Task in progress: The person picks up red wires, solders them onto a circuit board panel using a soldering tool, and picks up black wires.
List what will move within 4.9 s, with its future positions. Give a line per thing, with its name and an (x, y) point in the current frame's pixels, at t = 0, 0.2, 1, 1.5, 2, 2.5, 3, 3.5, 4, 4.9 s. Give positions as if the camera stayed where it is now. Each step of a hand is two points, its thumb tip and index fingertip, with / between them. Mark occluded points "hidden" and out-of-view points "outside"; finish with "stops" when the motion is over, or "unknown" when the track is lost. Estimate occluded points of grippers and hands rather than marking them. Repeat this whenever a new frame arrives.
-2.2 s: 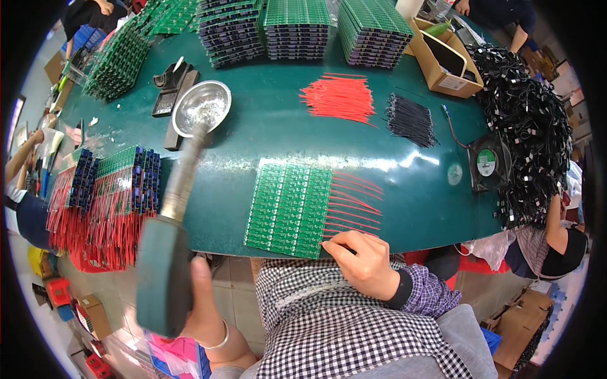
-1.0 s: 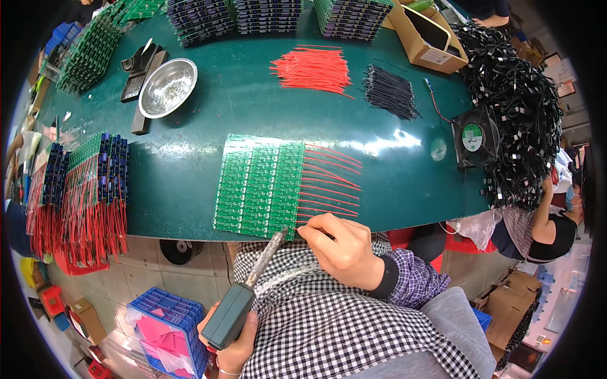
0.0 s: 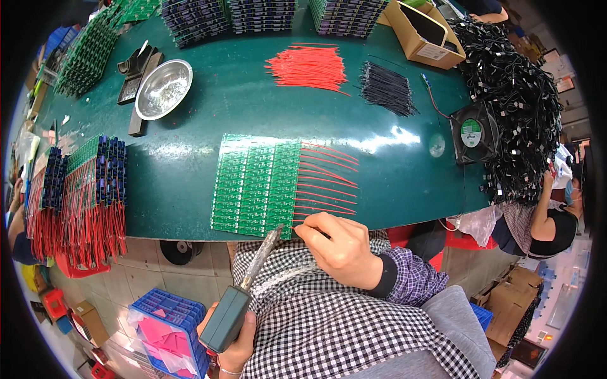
dark green soldering gun: (234, 301) (233, 297) (83, 202) (123, 203) (143, 224) (182, 273) (238, 302) (246, 303) stops
thin red wire: hidden hidden hidden (318, 99) (321, 121) (330, 161) (314, 234) stops
left hand: (248, 315)/(238, 311) (249, 311)/(235, 302) (114, 198)/(102, 193) (150, 215)/(133, 207) (169, 238)/(154, 230) (212, 292)/(184, 274) (255, 318)/(241, 310) (258, 320)/(247, 312) stops
right hand: (309, 236)/(303, 230) (314, 239)/(306, 228) (361, 160)/(363, 154) (346, 108)/(350, 103) (332, 124)/(338, 116) (328, 163)/(334, 157) (303, 235)/(307, 232) stops

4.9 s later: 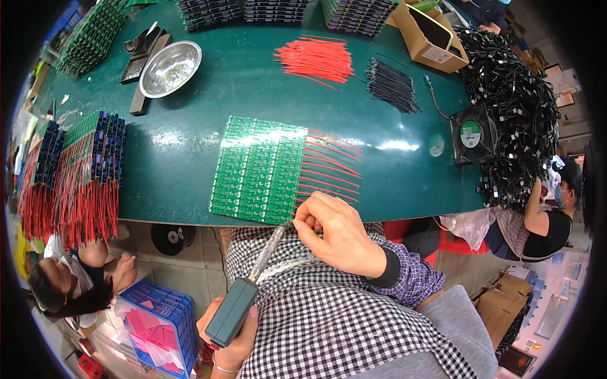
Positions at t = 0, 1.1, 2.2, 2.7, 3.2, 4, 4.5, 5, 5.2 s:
dark green soldering gun: (242, 294) (91, 206) (155, 194) (166, 184) (168, 183) (174, 179) (178, 203) (209, 211) (219, 215)
small bunch of black wires: hidden hidden (385, 91) (385, 88) (387, 87) (354, 101) (355, 111) (321, 135) (325, 143)
left hand: (251, 312)/(242, 306) (132, 205)/(101, 196) (188, 213)/(167, 198) (198, 205)/(174, 190) (200, 208)/(177, 191) (203, 212)/(171, 192) (211, 230)/(185, 204) (231, 235)/(206, 211) (239, 237)/(215, 215)
right hand: (298, 222)/(304, 220) (304, 230)/(308, 226) (382, 92)/(384, 87) (386, 91)/(388, 88) (389, 93)/(388, 86) (355, 131)/(357, 128) (355, 134)/(355, 129) (320, 140)/(314, 125) (323, 151)/(316, 136)

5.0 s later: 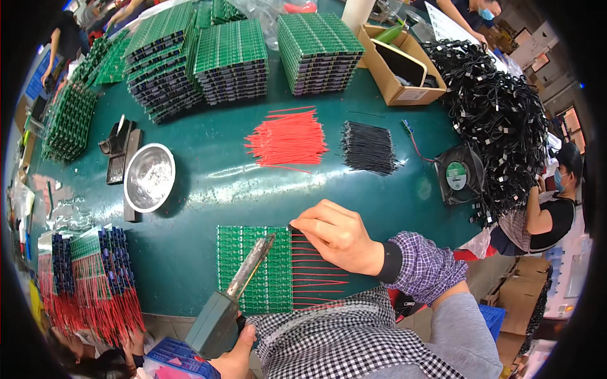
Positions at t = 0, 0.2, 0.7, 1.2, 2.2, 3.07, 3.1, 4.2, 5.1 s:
dark green soldering gun: (221, 307) (231, 309) (247, 311) (250, 309) (250, 310) (247, 310) (249, 309) (195, 302) (251, 317)
small bunch of black wires: (305, 228) (310, 232) (315, 238) (315, 239) (314, 240) (314, 240) (314, 240) (316, 237) (315, 246)
left hand: (245, 324)/(218, 307) (251, 324)/(227, 308) (260, 325)/(241, 314) (259, 324)/(236, 313) (258, 324)/(240, 316) (258, 324)/(236, 313) (260, 324)/(238, 312) (219, 310)/(192, 298) (264, 330)/(250, 321)
right hand: (305, 231)/(297, 223) (310, 239)/(301, 229) (313, 250)/(301, 235) (313, 251)/(301, 235) (312, 251)/(303, 235) (313, 251)/(304, 236) (312, 251)/(303, 235) (313, 248)/(303, 235) (312, 256)/(303, 240)

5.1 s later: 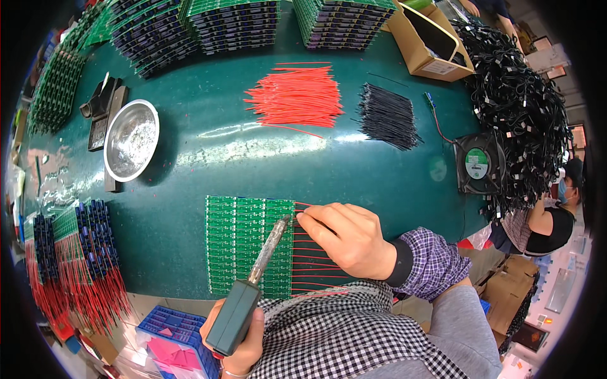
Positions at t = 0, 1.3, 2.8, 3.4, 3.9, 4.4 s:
small bunch of black wires: (320, 223) (321, 227) (320, 229) (318, 230) (318, 230) (321, 235)

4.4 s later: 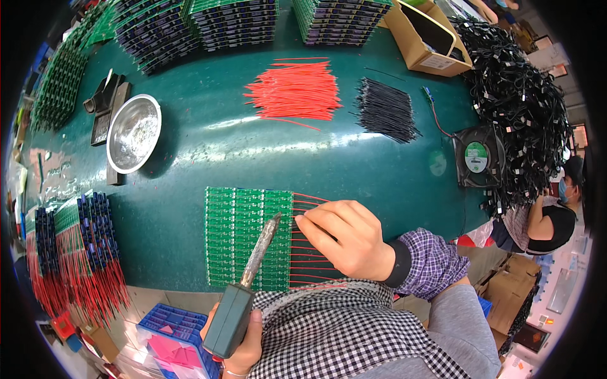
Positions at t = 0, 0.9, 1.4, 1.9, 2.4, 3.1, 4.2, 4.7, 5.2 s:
dark green soldering gun: (236, 300) (245, 299) (238, 304) (240, 306) (244, 306) (239, 308) (248, 309) (243, 315) (245, 317)
small bunch of black wires: (319, 226) (316, 228) (316, 229) (317, 235) (315, 235) (316, 235) (315, 242) (315, 242) (316, 246)
left hand: (253, 313)/(235, 300) (257, 314)/(246, 306) (255, 316)/(239, 306) (256, 319)/(240, 307) (257, 319)/(242, 308) (256, 321)/(240, 311) (259, 323)/(249, 317) (256, 326)/(245, 320) (258, 328)/(246, 321)
right hand: (312, 235)/(303, 218) (312, 237)/(302, 222) (311, 237)/(303, 222) (312, 243)/(302, 229) (311, 245)/(301, 229) (311, 244)/(301, 229) (311, 252)/(300, 237) (311, 251)/(301, 238) (312, 256)/(302, 244)

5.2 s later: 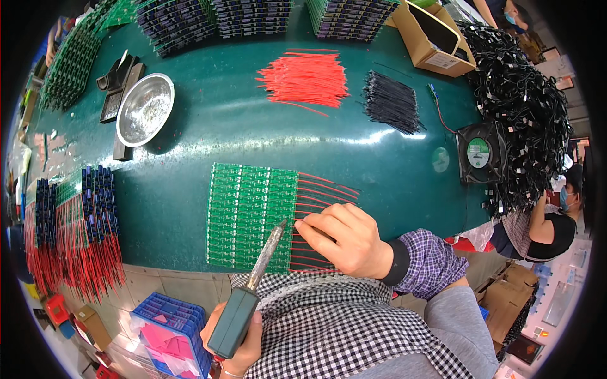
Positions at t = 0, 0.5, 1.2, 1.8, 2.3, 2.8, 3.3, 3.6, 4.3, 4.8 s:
dark green soldering gun: (242, 303) (247, 301) (242, 305) (241, 307) (248, 305) (242, 308) (167, 283) (110, 187) (220, 299) (242, 311)
left hand: (254, 316)/(243, 307) (255, 316)/(246, 308) (254, 318)/(245, 312) (258, 320)/(239, 308) (257, 319)/(249, 313) (255, 320)/(245, 314) (195, 294)/(164, 289) (131, 212)/(116, 209) (240, 313)/(218, 299) (255, 322)/(245, 317)
right hand: (314, 240)/(305, 226) (314, 241)/(304, 225) (313, 239)/(305, 225) (314, 244)/(306, 232) (313, 244)/(305, 232) (312, 245)/(305, 231) (318, 244)/(307, 231) (320, 250)/(306, 236) stops

